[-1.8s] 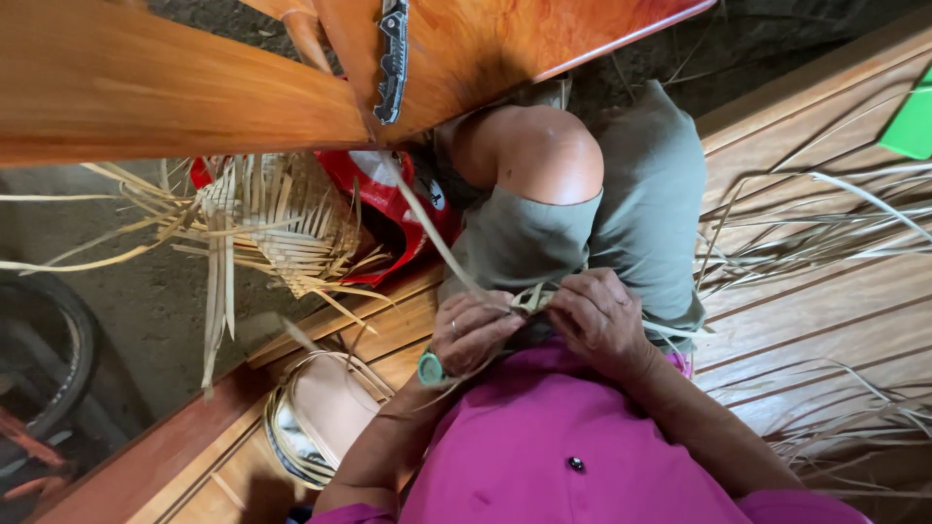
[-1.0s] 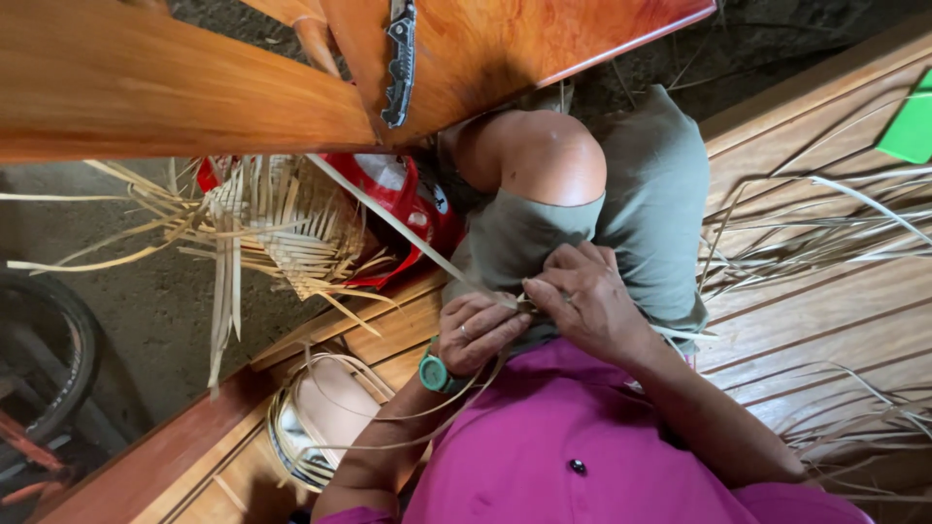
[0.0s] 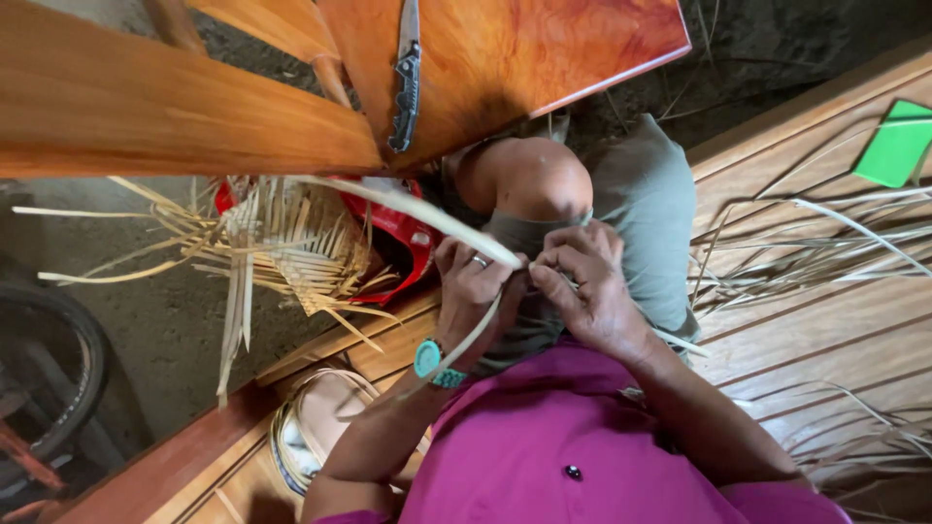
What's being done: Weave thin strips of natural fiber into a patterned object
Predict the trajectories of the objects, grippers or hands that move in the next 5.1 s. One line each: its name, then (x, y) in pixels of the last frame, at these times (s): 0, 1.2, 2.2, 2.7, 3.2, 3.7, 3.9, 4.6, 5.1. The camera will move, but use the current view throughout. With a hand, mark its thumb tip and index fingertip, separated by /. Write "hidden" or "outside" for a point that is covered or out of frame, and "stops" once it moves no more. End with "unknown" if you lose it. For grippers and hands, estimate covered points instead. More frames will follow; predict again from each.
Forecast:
braid of pale fiber strips: (524, 265) (541, 243) (523, 245) (528, 246) (532, 248) (532, 248) (532, 245) (523, 219) (525, 225)
left hand: (534, 268)/(528, 259) (533, 241)/(523, 236) (527, 229)/(524, 241) (519, 255)/(514, 234) (514, 249)/(519, 244) (518, 252)/(516, 245) (522, 245)/(518, 238) (520, 238)/(519, 224) (523, 237)/(523, 224)
right hand: (534, 268)/(538, 275) (624, 200)/(633, 116) (533, 248)/(526, 236) (543, 254)/(535, 229) (554, 256)/(551, 228) (552, 251)/(545, 223) (547, 257)/(533, 215) (519, 245)/(525, 238) (506, 221)/(532, 227)

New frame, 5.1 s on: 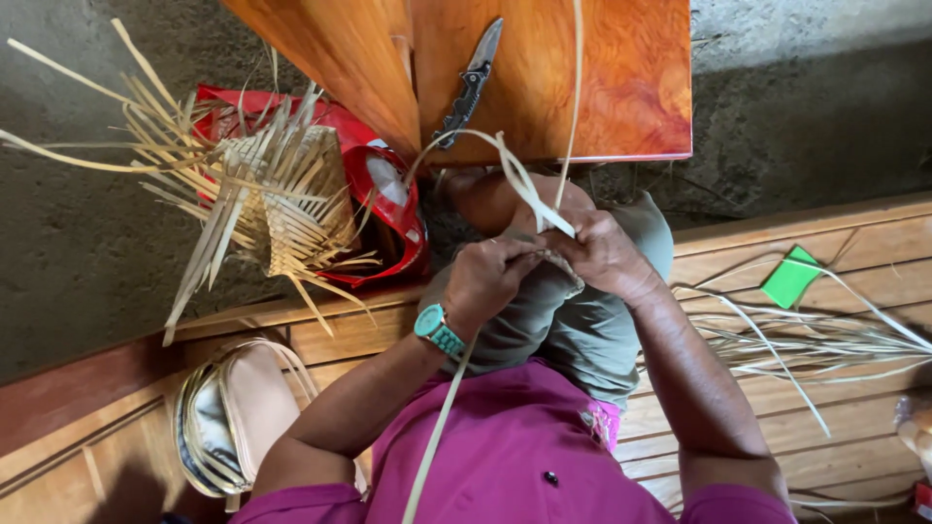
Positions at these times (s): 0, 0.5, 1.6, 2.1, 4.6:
braid of pale fiber strips: (548, 247) (538, 272) (529, 256) (533, 262) (522, 255)
left hand: (540, 258)/(540, 248) (531, 260)/(535, 261) (525, 269)/(526, 263) (529, 268)/(530, 262) (508, 238)/(510, 249)
right hand: (535, 239)/(558, 250) (540, 280)/(529, 272) (538, 262)/(535, 251) (533, 260)/(539, 269) (663, 420)/(647, 384)

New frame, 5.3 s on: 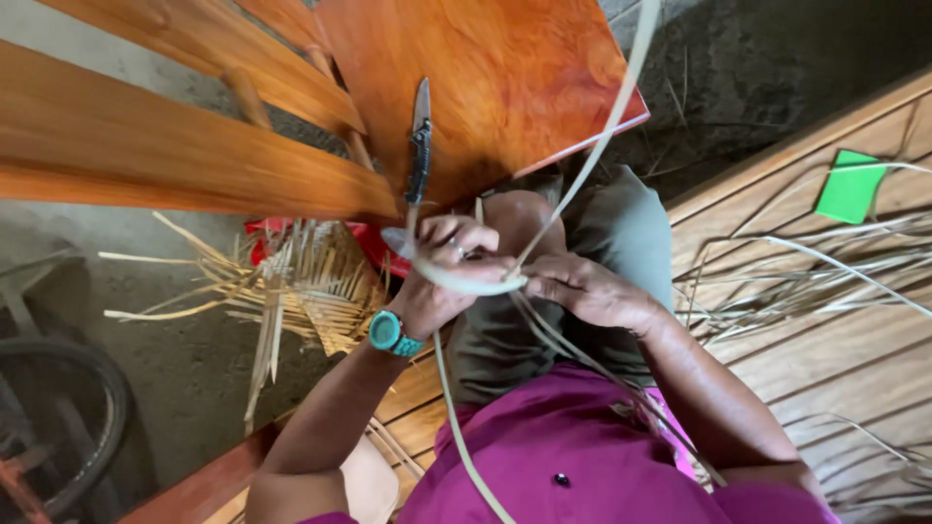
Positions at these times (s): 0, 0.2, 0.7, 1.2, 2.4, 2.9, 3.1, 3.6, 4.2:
left hand: (498, 247)/(490, 255) (502, 285)/(513, 278) (499, 282)/(509, 266) (508, 277)/(504, 265) (508, 286)/(517, 293) (498, 295)/(493, 270) (502, 299)/(499, 277) (502, 292)/(498, 286) (503, 292)/(492, 279)
right hand: (532, 285)/(518, 289) (530, 297)/(518, 287) (523, 291)/(521, 274) (523, 280)/(527, 266) (535, 297)/(528, 284) (523, 294)/(519, 287) (523, 297)/(520, 292) (522, 296)/(515, 283) (515, 293)/(508, 282)

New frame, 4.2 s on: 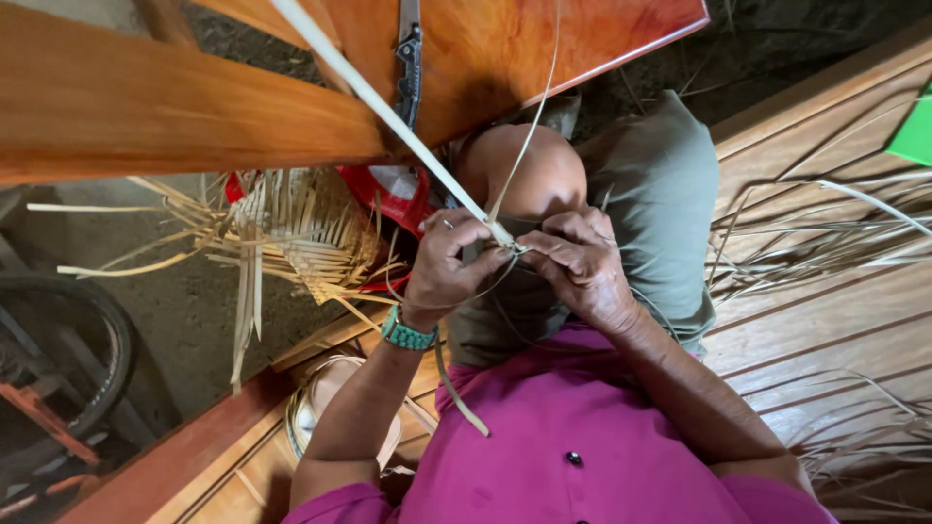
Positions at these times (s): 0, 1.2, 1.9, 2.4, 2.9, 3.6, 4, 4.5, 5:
braid of pale fiber strips: (513, 247) (515, 258) (528, 249) (542, 245) (555, 252) (550, 243) (517, 243) (507, 249) (516, 246)
left hand: (512, 252)/(499, 238) (499, 253)/(506, 247) (532, 236)/(540, 234) (384, 129)/(387, 102) (543, 259)/(543, 244) (540, 254)/(538, 244) (510, 251)/(504, 236) (515, 250)/(509, 253) (520, 256)/(513, 255)
right hand: (525, 253)/(518, 241) (531, 255)/(526, 247) (538, 260)/(533, 244) (555, 236)/(547, 232) (553, 220)/(548, 210) (539, 221)/(536, 210) (537, 255)/(513, 234) (528, 270)/(503, 264) (525, 246)/(516, 235)

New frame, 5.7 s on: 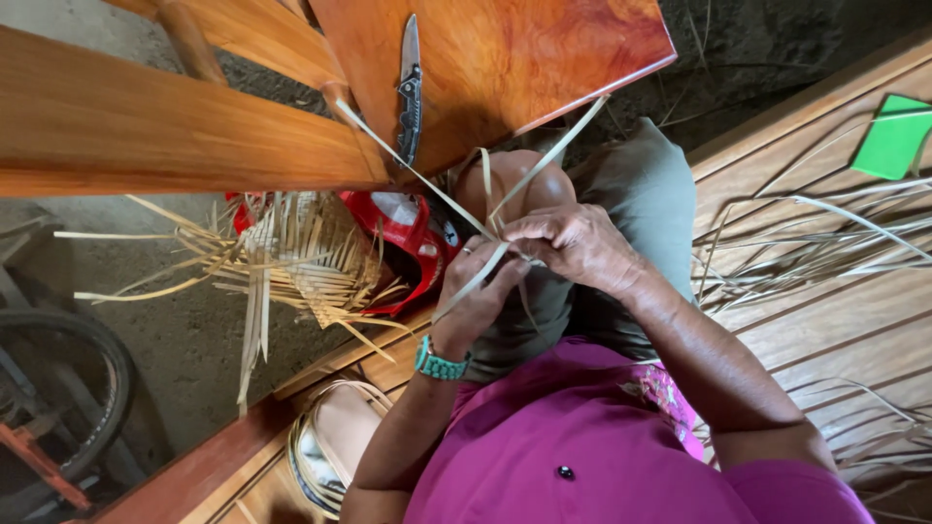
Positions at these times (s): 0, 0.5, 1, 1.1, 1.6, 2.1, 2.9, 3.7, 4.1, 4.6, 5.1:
braid of pale fiber strips: (508, 249) (528, 260) (509, 266) (508, 265) (509, 251) (496, 256) (502, 262) (509, 263) (520, 246) stops
left hand: (525, 257)/(521, 256) (518, 264)/(518, 259) (518, 279)/(514, 275) (521, 277)/(516, 273) (505, 260)/(504, 259) (497, 255)/(502, 262) (501, 270)/(492, 263) (498, 267)/(498, 263) (509, 246)/(504, 245) (507, 239)/(503, 230) (507, 243)/(504, 235)
right hand: (519, 248)/(504, 239) (517, 117)/(522, 134) (516, 265)/(516, 264) (510, 262)/(510, 262) (513, 255)/(508, 249) (509, 270)/(496, 264) (515, 272)/(494, 263) (513, 272)/(532, 263) (529, 260)/(551, 245) (543, 162)/(547, 149) (537, 253)/(536, 241)

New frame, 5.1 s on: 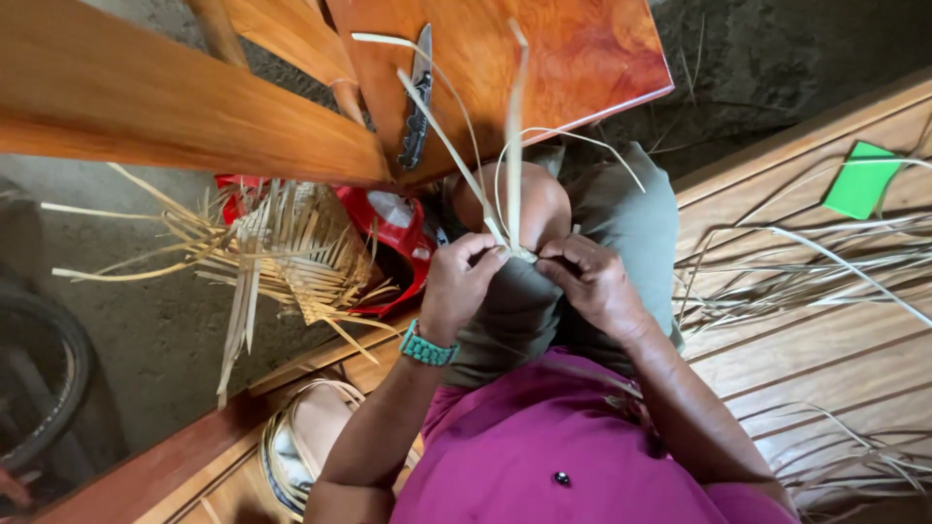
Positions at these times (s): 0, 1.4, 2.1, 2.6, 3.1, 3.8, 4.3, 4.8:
right hand: (537, 264)/(537, 253) (506, 250)/(497, 246) (516, 270)/(508, 261) (509, 249)/(492, 238) (533, 248)/(526, 237) (527, 260)/(534, 249) (533, 261)/(539, 249) (530, 253)/(518, 244)

